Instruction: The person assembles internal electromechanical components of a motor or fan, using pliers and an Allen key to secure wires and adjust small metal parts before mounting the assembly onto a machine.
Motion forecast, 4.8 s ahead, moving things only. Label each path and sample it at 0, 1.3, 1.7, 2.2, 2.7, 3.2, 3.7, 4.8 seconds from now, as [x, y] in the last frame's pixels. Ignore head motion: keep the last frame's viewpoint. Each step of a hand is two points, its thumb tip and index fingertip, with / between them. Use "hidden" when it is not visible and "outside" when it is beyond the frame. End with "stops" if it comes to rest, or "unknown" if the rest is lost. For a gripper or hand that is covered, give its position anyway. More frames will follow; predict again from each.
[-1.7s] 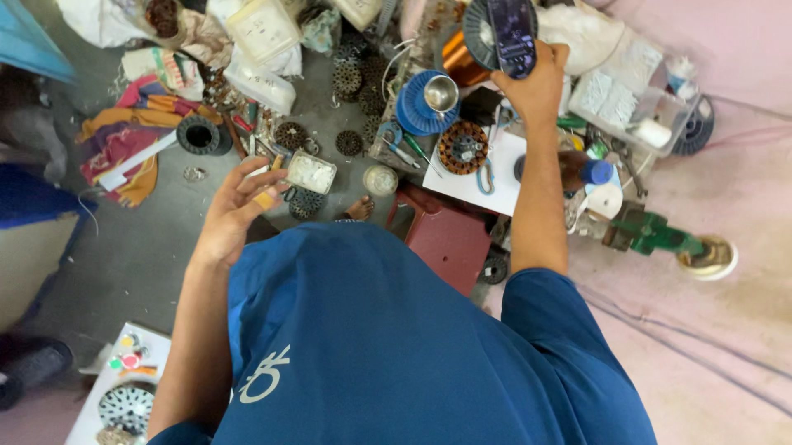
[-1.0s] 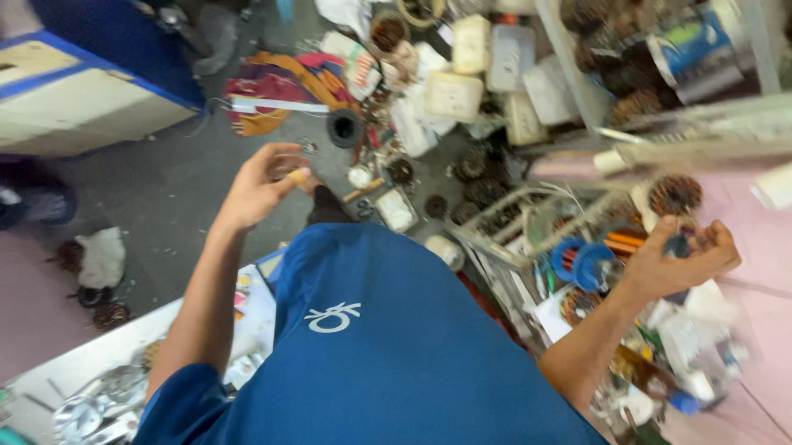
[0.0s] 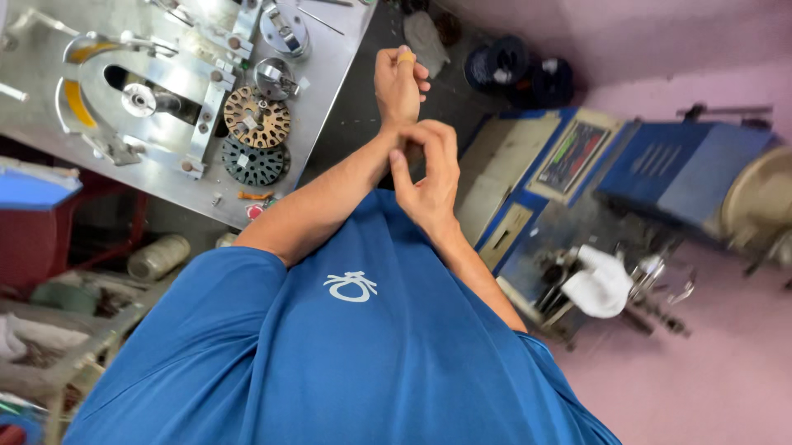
round steel fixture with raised clamp: [285, 30] outside outside outside outside outside [520, 30] [537, 3]
small Allen key: [322, 21] [540, 49] [516, 41] [515, 34] [497, 22] [513, 28] [530, 34] [503, 53]
left hand: [404, 51]/[410, 60] [560, 31]/outside [550, 45]/[562, 18] [511, 50]/outside [497, 30]/outside [492, 44]/outside [487, 74]/[500, 31] [505, 59]/[508, 13]
right hand: [397, 153]/[405, 137] [570, 39]/[573, 36] [545, 43]/[544, 33] [545, 29]/[537, 8] [515, 17]/[511, 2] [508, 30]/[493, 19] [553, 19]/[551, 18] [523, 33]/[521, 24]

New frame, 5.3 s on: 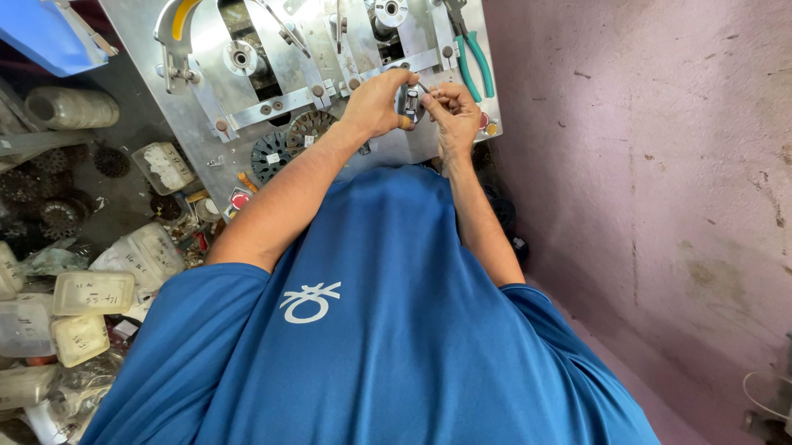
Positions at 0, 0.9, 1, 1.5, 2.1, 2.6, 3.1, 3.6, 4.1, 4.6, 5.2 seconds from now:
small Allen key: [432, 96] [451, 105] [449, 105] [439, 96] [443, 106] [426, 115] [432, 105] [449, 79] [435, 92] stops
left hand: [412, 128]/[413, 79] [418, 118]/[399, 100] [426, 110]/[403, 97] [414, 129]/[408, 89] [413, 127]/[404, 89] [414, 125]/[405, 87] [414, 133]/[414, 83] [413, 130]/[412, 86] stops
right hand: [424, 96]/[435, 92] [465, 95]/[467, 99] [461, 96]/[464, 99] [431, 96]/[436, 99] [445, 100]/[447, 91] [421, 122]/[422, 108] [440, 105]/[427, 96] [454, 78]/[456, 70] [435, 99]/[435, 91] [427, 96]/[439, 92] [439, 92]/[445, 70]

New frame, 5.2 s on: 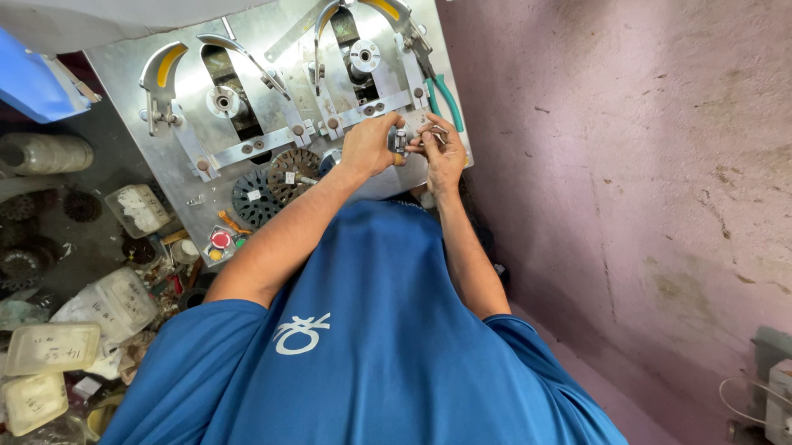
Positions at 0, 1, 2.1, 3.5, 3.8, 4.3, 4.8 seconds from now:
small Allen key: [422, 136] [416, 137] [433, 137] [435, 131] [440, 132] [420, 124] [409, 144]
left hand: [404, 164]/[398, 125] [398, 169]/[389, 128] [393, 163]/[377, 127] [385, 150]/[379, 136] [406, 171]/[407, 121] [411, 160]/[414, 118] [408, 156]/[415, 120]
right hand: [425, 134]/[430, 115] [407, 138]/[420, 131] [446, 133]/[446, 130] [438, 131]/[442, 131] [450, 122]/[453, 123] [412, 143]/[410, 135] [399, 147]/[403, 139]

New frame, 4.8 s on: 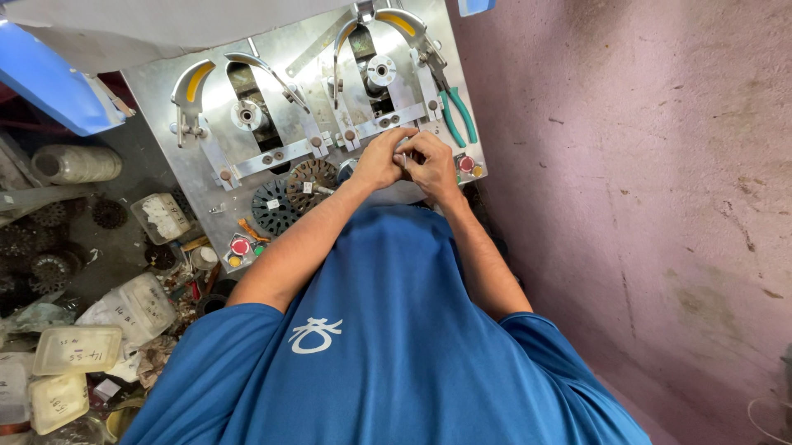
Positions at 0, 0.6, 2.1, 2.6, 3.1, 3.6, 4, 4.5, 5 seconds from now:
round steel fixture with raised clamp: [403, 153] [406, 151] [413, 151] [415, 150] [411, 150] [413, 159] [349, 140] [227, 108] [218, 102]
small Allen key: [407, 155] [413, 148] [452, 142] [471, 118] [446, 143] hidden hidden hidden hidden
left hand: [407, 166]/[414, 131] [412, 170]/[414, 132] [403, 162]/[398, 132] [409, 176]/[407, 128] [403, 170]/[395, 130] [399, 162]/[399, 143] [336, 154]/[324, 126] [223, 121]/[202, 99] [216, 118]/[197, 100]
right hand: [398, 158]/[401, 149] [400, 154]/[402, 146] [458, 130]/[458, 129] [472, 122]/[476, 116] [440, 141]/[442, 135] [426, 160]/[428, 159] [367, 136]/[368, 130] [248, 100]/[247, 90] [236, 96]/[238, 85]

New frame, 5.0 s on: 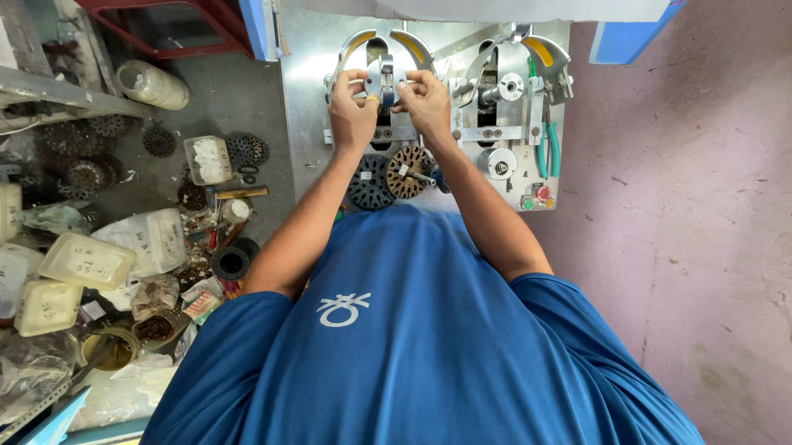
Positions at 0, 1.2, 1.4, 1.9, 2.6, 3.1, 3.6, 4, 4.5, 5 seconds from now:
round steel fixture with raised clamp: [386, 84] [407, 80] stops
round steel fixture with raised clamp: [441, 178] [456, 175] [498, 177] [495, 166] [475, 176] [458, 172] stops
left hand: [372, 97]/[362, 75] [499, 188]/[491, 170] [545, 175]/[537, 159] [559, 148]/[553, 143] [557, 146]/[552, 143] [516, 159]/[513, 155] [507, 196]/[506, 190] [556, 210]/[567, 197] [588, 202]/[595, 192] [613, 226]/[620, 223]
right hand: [399, 83]/[401, 73] [494, 172]/[497, 157] [551, 168]/[540, 165] [565, 163]/[537, 178] [558, 175]/[545, 180] [550, 181]/[551, 171] [549, 179]/[556, 172] [592, 183]/[593, 176] [616, 205]/[616, 199] [616, 188]/[613, 183]

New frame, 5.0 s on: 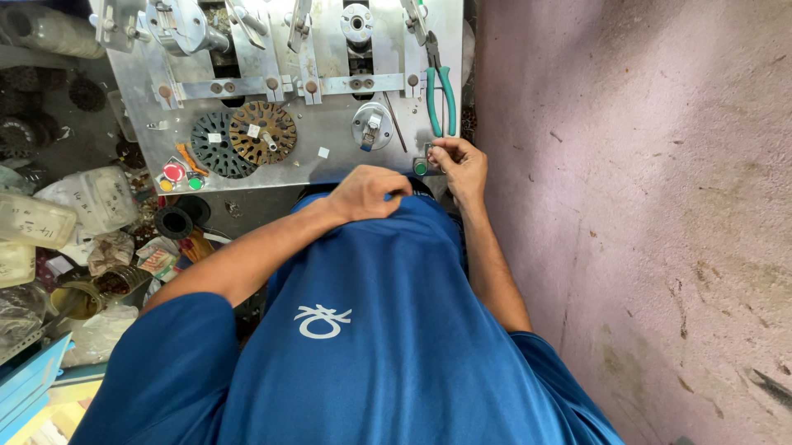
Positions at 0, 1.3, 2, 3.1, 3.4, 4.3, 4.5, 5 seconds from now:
round steel fixture with raised clamp: [371, 126] [399, 119] [410, 117] [375, 129] stops
small Allen key: hidden hidden hidden hidden hidden [414, 94] [379, 110] [364, 121]
left hand: [397, 194]/[405, 191] [325, 113]/[323, 104] [329, 118]/[325, 98] [342, 134]/[340, 100] [360, 148]/[351, 106] [359, 147]/[343, 109] stops
right hand: [434, 148]/[434, 141] [368, 128]/[372, 126] [373, 127]/[378, 110] [373, 121]/[373, 107] [376, 120]/[375, 105] [430, 91]/[427, 86] [401, 109]/[402, 106] [377, 121]/[373, 116]

